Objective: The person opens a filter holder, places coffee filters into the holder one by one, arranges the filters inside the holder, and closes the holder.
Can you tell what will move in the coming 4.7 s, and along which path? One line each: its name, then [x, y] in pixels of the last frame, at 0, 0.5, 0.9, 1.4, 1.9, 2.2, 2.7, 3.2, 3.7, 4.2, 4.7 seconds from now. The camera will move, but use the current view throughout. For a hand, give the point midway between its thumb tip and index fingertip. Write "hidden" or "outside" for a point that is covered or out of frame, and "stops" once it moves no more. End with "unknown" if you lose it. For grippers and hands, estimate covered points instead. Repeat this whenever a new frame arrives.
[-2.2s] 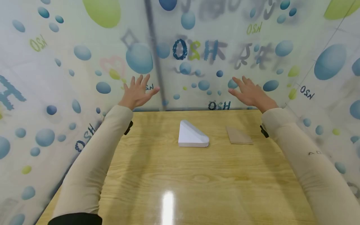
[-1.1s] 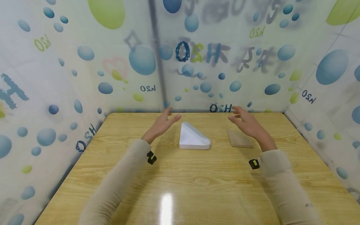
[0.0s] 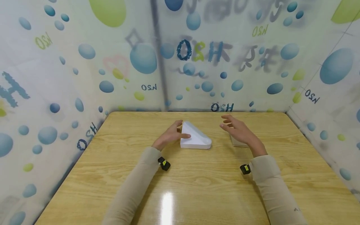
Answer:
left hand: [183, 128] [183, 129] [185, 131] [185, 129] [185, 127] [185, 127] [182, 126] [183, 130] [184, 134] [185, 137] [186, 137]
right hand: [218, 120] [219, 120] [219, 120] [218, 121] [218, 122] [217, 122] [216, 123] [212, 124] [199, 130] [191, 132] [189, 133]

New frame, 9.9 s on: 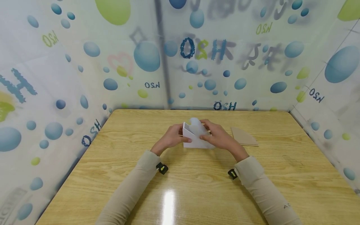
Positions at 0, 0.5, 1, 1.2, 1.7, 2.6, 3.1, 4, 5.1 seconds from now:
right hand: [196, 129] [197, 129] [197, 129] [198, 129] [198, 128] [201, 128] [202, 128] [206, 128] [210, 128]

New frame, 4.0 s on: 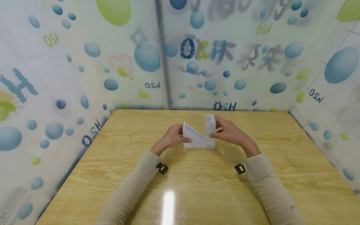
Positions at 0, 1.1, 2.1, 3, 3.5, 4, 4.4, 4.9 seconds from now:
right hand: [206, 128] [210, 128] [213, 127] [217, 125] [219, 125] [222, 126] [224, 128] [226, 129]

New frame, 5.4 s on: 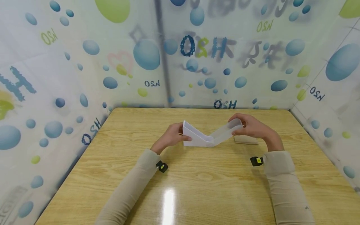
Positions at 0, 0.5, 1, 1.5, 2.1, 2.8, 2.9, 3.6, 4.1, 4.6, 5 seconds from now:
brown paper coffee filter: [244, 138] [244, 138] [244, 138] [244, 138] [242, 136] [241, 136] [241, 136] [242, 135] [242, 135] [244, 132] [245, 127]
right hand: [227, 128] [230, 121] [240, 122] [244, 133] [243, 135] [243, 135] [243, 135] [244, 134] [246, 130] [248, 126] [248, 121]

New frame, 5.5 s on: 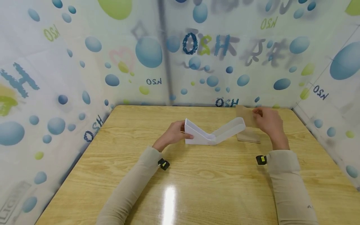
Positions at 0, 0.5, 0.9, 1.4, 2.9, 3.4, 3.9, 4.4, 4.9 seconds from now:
brown paper coffee filter: [247, 117] [247, 112] [244, 109] [240, 107] [227, 109] [223, 110] [221, 111] [219, 112] [216, 113]
right hand: [251, 113] [253, 108] [250, 104] [246, 103] [233, 107] [229, 108] [226, 109] [225, 110] [222, 112]

